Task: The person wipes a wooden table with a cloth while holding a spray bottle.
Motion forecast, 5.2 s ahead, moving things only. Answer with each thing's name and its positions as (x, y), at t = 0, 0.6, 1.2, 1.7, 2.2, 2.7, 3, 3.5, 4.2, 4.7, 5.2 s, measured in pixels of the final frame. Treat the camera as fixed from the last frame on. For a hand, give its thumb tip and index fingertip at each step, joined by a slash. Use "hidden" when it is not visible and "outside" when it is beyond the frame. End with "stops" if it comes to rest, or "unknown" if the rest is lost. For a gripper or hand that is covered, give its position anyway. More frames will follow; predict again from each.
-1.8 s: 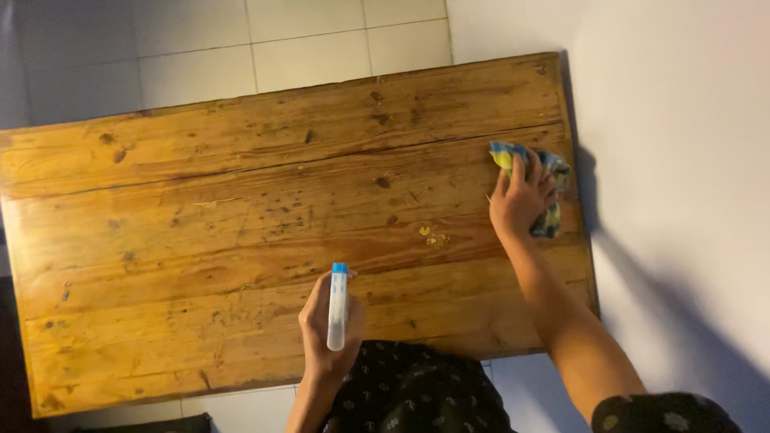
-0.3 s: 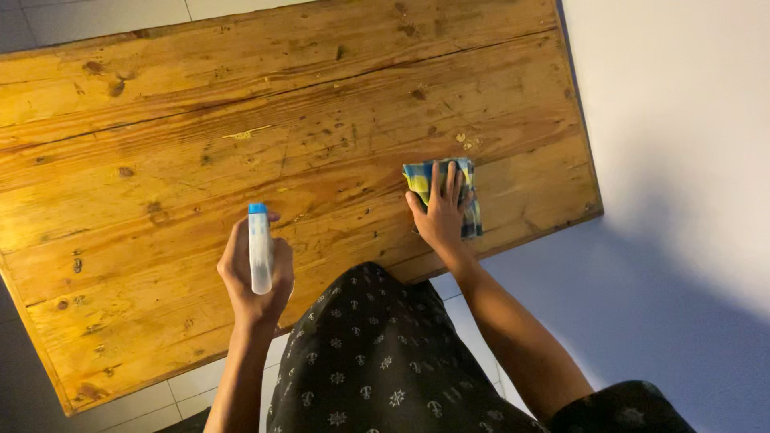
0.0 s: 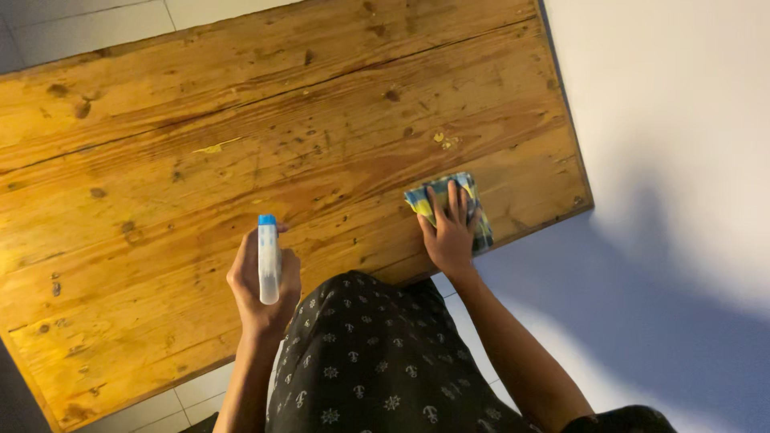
blue and yellow checked cloth: (451, 210) (538, 182) (541, 117) (494, 160) (449, 197) (328, 260) (220, 353) (135, 308) (449, 175) (510, 12) (406, 126)
clear spray bottle with blue nozzle: (268, 261) (440, 203) (460, 201) (421, 224) (347, 293) (226, 415) outside outside (330, 221) (475, 184) (412, 160)
left hand: (283, 251)/(282, 227) (452, 201)/(448, 177) (469, 190)/(463, 169) (429, 212)/(420, 192) (356, 277)/(342, 256) (226, 388)/(205, 382) outside outside (339, 204)/(331, 184) (476, 191)/(449, 149) (412, 147)/(398, 118)
right hand: (420, 217)/(431, 191) (508, 199)/(514, 174) (509, 127)/(512, 106) (466, 181)/(462, 154) (424, 229)/(412, 204) (332, 306)/(296, 294) (250, 395)/(191, 414) (134, 364)/(86, 349) (421, 191)/(418, 166) (480, 18)/outside (399, 171)/(373, 145)

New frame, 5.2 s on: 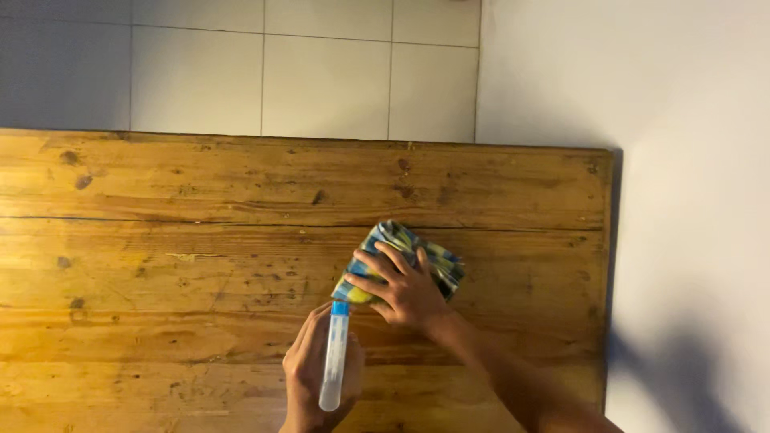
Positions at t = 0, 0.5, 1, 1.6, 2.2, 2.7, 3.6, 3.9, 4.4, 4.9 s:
blue and yellow checked cloth: (397, 265) (266, 228) (73, 210) (53, 413) (241, 317) (410, 329) (544, 346) (555, 401) (557, 425) (520, 387)
clear spray bottle with blue nozzle: (334, 357) (158, 378) outside outside outside outside (385, 403) (406, 401) (424, 420) outside
left hand: (348, 336)/(344, 304) (174, 363)/(153, 327) outside outside outside (161, 421)/(152, 400) (403, 394)/(402, 370) (422, 394)/(424, 371) (441, 415)/(444, 387) (400, 422)/(398, 396)
right hand: (372, 304)/(352, 274) (248, 269)/(220, 247) (60, 242)/(28, 220) outside (233, 345)/(203, 324) (384, 334)/(380, 311) (505, 343)/(517, 325) (519, 414)/(524, 383) (519, 426)/(526, 402) (484, 398)/(486, 375)

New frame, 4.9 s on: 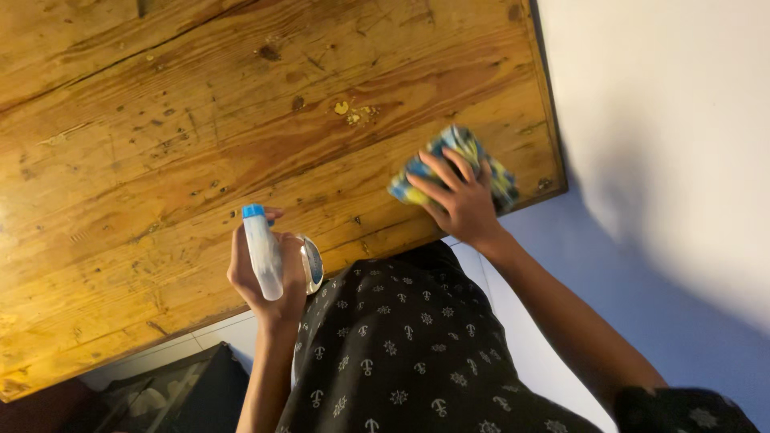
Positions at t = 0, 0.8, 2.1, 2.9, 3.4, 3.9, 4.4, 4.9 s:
blue and yellow checked cloth: (455, 173) (399, 175) (10, 326) (285, 242) (485, 173) outside (410, 111) (324, 72)
clear spray bottle with blue nozzle: (266, 254) (194, 304) outside (35, 390) (250, 272) (353, 220) (313, 180) (200, 280)
left hand: (288, 237)/(274, 214) (212, 283)/(192, 268) outside (46, 367)/(25, 358) (272, 262)/(263, 228) (358, 203)/(347, 167) (324, 154)/(308, 120) (207, 254)/(182, 235)
right hand: (421, 199)/(415, 174) (379, 208)/(359, 188) (50, 352)/outside (288, 275)/(251, 262) (447, 176)/(455, 149) outside (384, 156)/(362, 122) (302, 117)/(275, 87)

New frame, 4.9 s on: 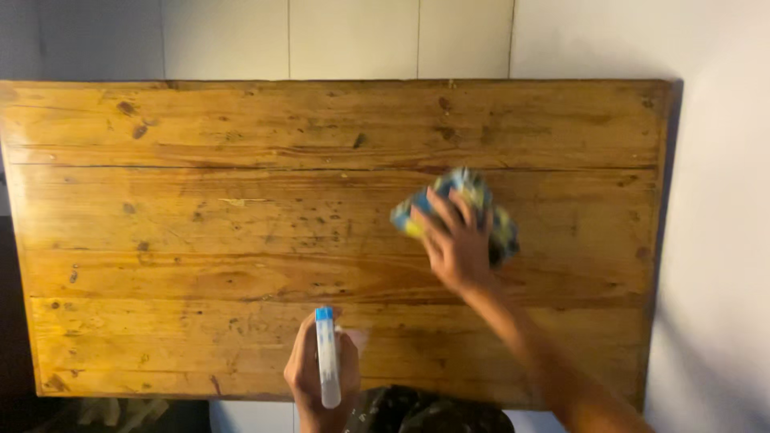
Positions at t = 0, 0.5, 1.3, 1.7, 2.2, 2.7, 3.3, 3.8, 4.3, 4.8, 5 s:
blue and yellow checked cloth: (457, 216) (397, 170) (253, 156) (205, 288) (104, 247) (183, 344) (470, 309) (603, 280) (627, 289) (603, 358) (628, 293)
clear spray bottle with blue nozzle: (327, 358) (237, 349) (123, 374) (62, 417) outside outside (292, 379) (428, 369) (482, 373) (500, 360) (500, 360)
left hand: (338, 336)/(328, 313) (250, 331)/(249, 312) (135, 353)/(124, 334) (72, 381)/(59, 371) outside outside (302, 369)/(295, 349) (439, 363)/(441, 337) (496, 366)/(496, 339) (511, 356)/(516, 330) (510, 357)/(517, 328)
right hand: (423, 238)/(416, 213) (361, 184)/(358, 158) (230, 176)/(212, 153) (218, 321)/(166, 324) (110, 280)/(67, 271) (205, 381)/(161, 391) (444, 321)/(436, 300) (569, 266)/(581, 245) (594, 274)/(607, 253) (569, 353)/(576, 331) (596, 280)/(610, 259)

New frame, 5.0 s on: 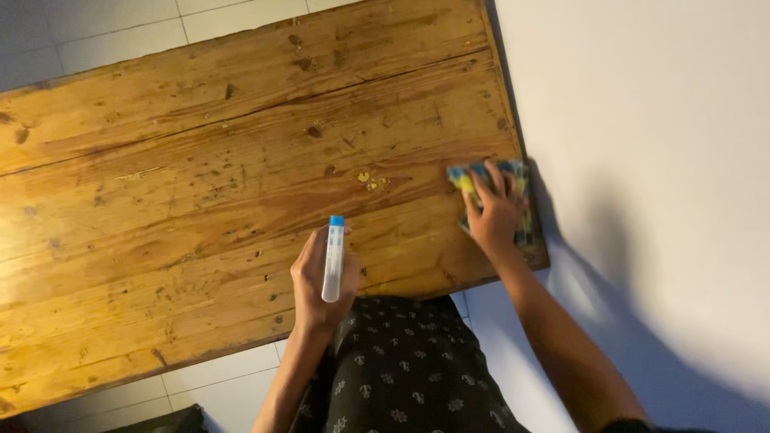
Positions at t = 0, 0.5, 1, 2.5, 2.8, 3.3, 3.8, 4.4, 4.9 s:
blue and yellow checked cloth: (493, 198) (428, 241) (365, 223) (265, 278) (342, 253) (502, 207) (507, 144) (358, 275) (149, 348)
clear spray bottle with blue nozzle: (333, 260) (302, 268) (232, 290) (85, 329) (141, 308) (302, 262) (288, 294) (186, 390) outside
left hand: (344, 255)/(341, 229) (318, 261)/(313, 241) (247, 275)/(240, 258) (102, 316)/(95, 299) (158, 298)/(152, 278) (318, 258)/(313, 238) (303, 285)/(294, 265) (194, 373)/(178, 358) outside
right hand: (465, 195)/(471, 174) (407, 269)/(393, 250) (343, 240)/(333, 224) (245, 285)/(238, 267) (325, 267)/(312, 248) (481, 210)/(479, 189) (475, 135)/(483, 116) (349, 301)/(323, 288) (162, 388)/(129, 393)

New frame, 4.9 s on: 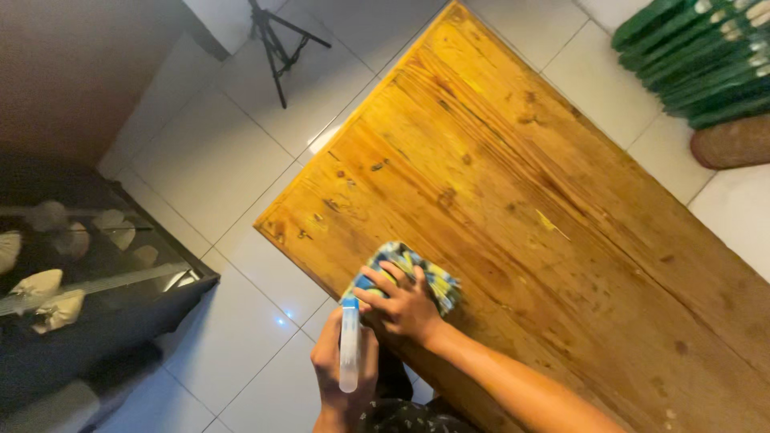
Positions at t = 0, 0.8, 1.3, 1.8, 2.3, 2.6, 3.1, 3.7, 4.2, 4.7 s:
blue and yellow checked cloth: (402, 280) (444, 243) (612, 416) (711, 430) (592, 325) (501, 274) (369, 152) (609, 287) (749, 381) (691, 281)
clear spray bottle with blue nozzle: (350, 345) (382, 261) (573, 337) (639, 400) (536, 337) (432, 298) (339, 238) (586, 280) (749, 389) (662, 294)
left hand: (362, 327)/(357, 308) (393, 252)/(399, 233) (582, 342)/(594, 326) (646, 403)/(654, 386) (550, 334)/(552, 316) (450, 290)/(449, 269) (360, 223)/(357, 207) (596, 282)/(607, 268) (756, 390)/outside (673, 295)/(681, 277)
right hand: (370, 314)/(356, 293) (418, 260)/(411, 231) (579, 401)/(596, 384) (677, 403)/(699, 393) (554, 326)/(563, 301) (470, 297)/(464, 267) (346, 174)/(328, 148) (572, 285)/(586, 263) (724, 363)/(743, 355) (663, 259)/(679, 247)

